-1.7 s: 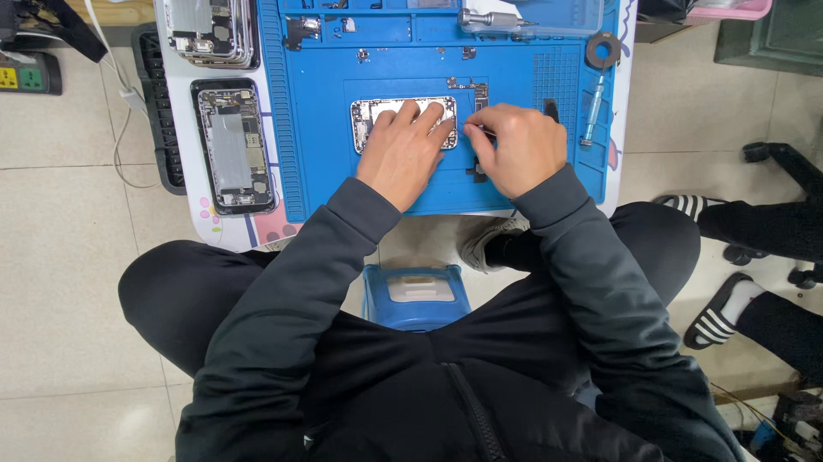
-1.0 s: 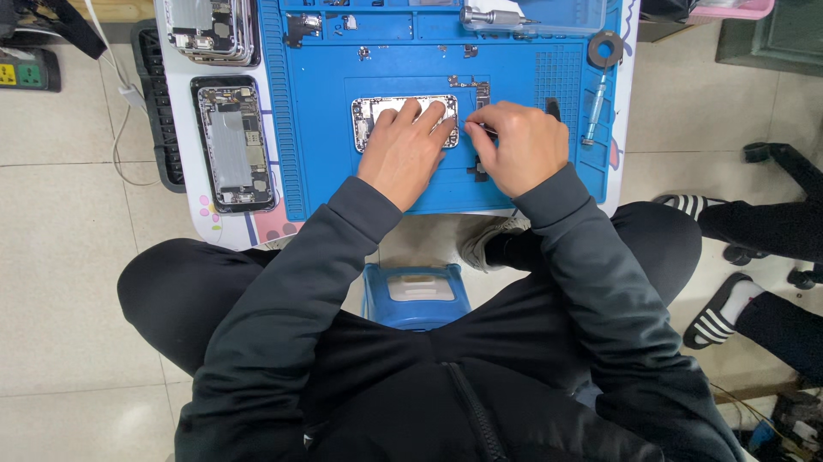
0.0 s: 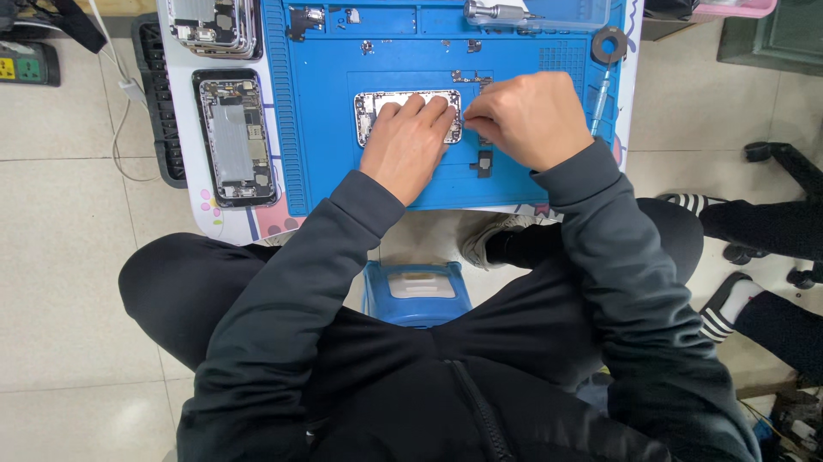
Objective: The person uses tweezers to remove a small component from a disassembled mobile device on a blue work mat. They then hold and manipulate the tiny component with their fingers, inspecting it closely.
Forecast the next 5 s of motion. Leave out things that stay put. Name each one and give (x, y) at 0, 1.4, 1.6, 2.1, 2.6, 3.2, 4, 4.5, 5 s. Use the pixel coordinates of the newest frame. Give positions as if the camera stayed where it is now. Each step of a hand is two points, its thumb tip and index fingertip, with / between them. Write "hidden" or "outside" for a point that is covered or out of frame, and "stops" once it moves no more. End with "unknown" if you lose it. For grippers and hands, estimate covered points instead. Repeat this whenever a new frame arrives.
metal tweezers: hidden (476, 114) (474, 123) (470, 127) (471, 131) (481, 133) (482, 127) (478, 115) (482, 113)
left hand: (445, 143)/(444, 115) (449, 151)/(459, 77) (448, 151)/(457, 81) (450, 148)/(459, 79) (451, 150)/(458, 79) (455, 151)/(458, 78) (439, 149)/(454, 96) stops

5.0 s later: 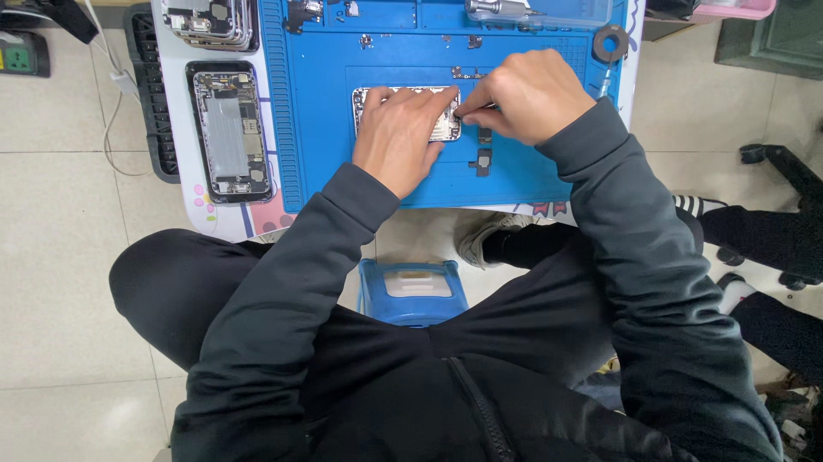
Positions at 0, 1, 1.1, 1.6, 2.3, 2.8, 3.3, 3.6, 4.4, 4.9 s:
metal tweezers: (481, 109) (496, 101) (497, 103) (492, 110) (504, 98) (510, 103) (515, 110) (503, 114) (494, 119) (496, 115)
left hand: (438, 144)/(453, 93) (440, 145)/(452, 87) (440, 145)/(454, 88) (439, 144)/(453, 89) (455, 113)/(454, 88) (473, 104)/(475, 84) (476, 107)/(478, 86) (468, 100)/(475, 81) (473, 110)/(485, 98) (464, 108)/(478, 101)
right hand: (470, 115)/(467, 109) (475, 105)/(468, 94) (477, 106)/(471, 80) (479, 111)/(472, 106) (478, 107)/(471, 91) (483, 105)/(480, 87) (489, 108)/(490, 88) (489, 111)/(488, 102) (487, 112)/(481, 114) (483, 108)/(479, 108)

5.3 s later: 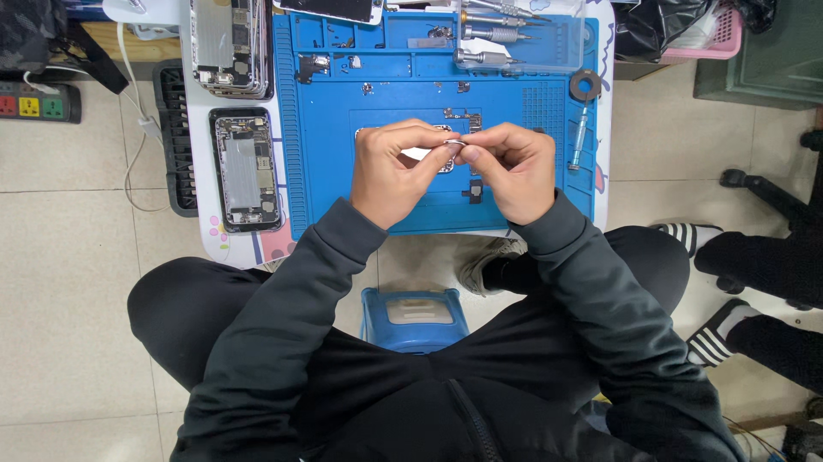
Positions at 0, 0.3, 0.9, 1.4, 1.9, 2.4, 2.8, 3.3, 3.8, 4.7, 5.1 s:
metal tweezers: (484, 149) (486, 150) (485, 152) (480, 143) (499, 142) (497, 146) (493, 148) (493, 144) (490, 139) (496, 152) (496, 152)
left hand: (452, 145)/(459, 137) (448, 146)/(457, 137) (452, 147)/(459, 138) (457, 145)/(460, 134) (458, 141)/(467, 126) (459, 144)/(467, 137) (456, 147)/(465, 139) (455, 140)/(466, 137) (462, 144)/(469, 140) (460, 147)/(473, 147) (459, 148)/(472, 154)
right hand: (463, 146)/(460, 138) (463, 145)/(461, 141) (462, 147)/(461, 143) (467, 139)/(465, 132) (478, 141)/(481, 129) (468, 141)/(467, 127) (464, 141)/(460, 130) (469, 136)/(465, 127) (473, 135)/(471, 134) (465, 148)/(469, 152) (466, 150)/(467, 154)

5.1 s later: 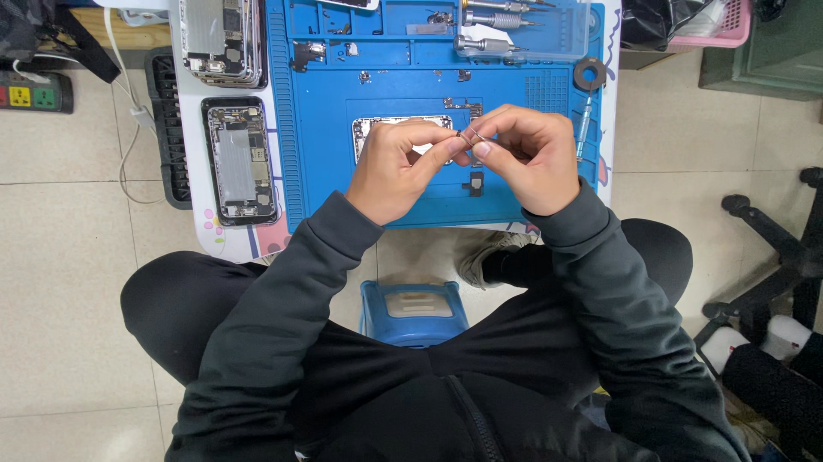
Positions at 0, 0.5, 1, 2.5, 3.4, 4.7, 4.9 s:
metal tweezers: (499, 144) (497, 150) (497, 152) (579, 129) (562, 90) stops
tiny dark phone component: (459, 133) (456, 131) (456, 133) (476, 145) (460, 138) (468, 142) (456, 126)
left hand: (460, 139)/(473, 146) (458, 136)/(471, 140) (458, 139)/(470, 139) (472, 154)/(476, 145) (461, 145)/(460, 143) (465, 145)/(467, 141) (452, 131)/(463, 123)
right hand: (467, 142)/(468, 146) (469, 138)/(467, 142) (467, 138)/(467, 143) (561, 80)/(559, 84) (586, 57)/(581, 66) (619, 83)/(610, 79) (633, 91)/(627, 91)

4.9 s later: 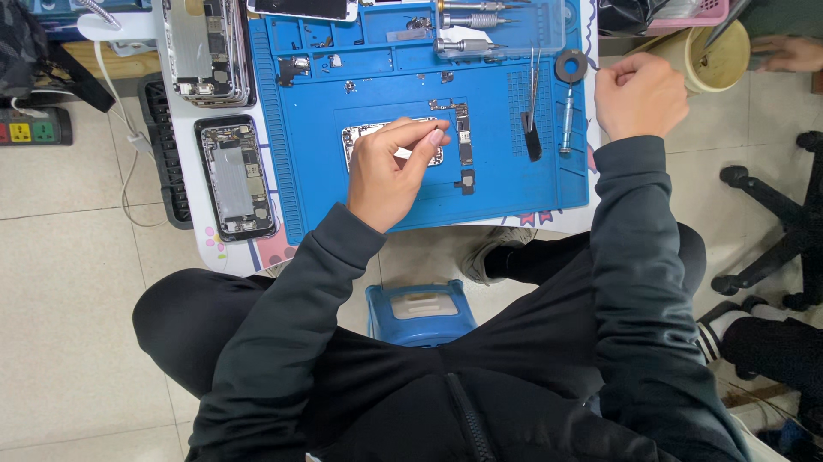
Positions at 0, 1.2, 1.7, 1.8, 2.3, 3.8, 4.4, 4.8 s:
tiny dark phone component: (441, 128) (451, 153) (449, 143) (445, 146) (448, 158) stops
left hand: (437, 134)/(448, 125) (460, 159)/(456, 149) (449, 153)/(451, 142) (444, 155)/(446, 144) (446, 170)/(447, 158) stops
right hand: (615, 78)/(610, 79) (453, 141)/(454, 138) (463, 127)/(472, 131) (465, 135)/(476, 143) (458, 161)/(473, 168) (454, 167)/(467, 171) stops

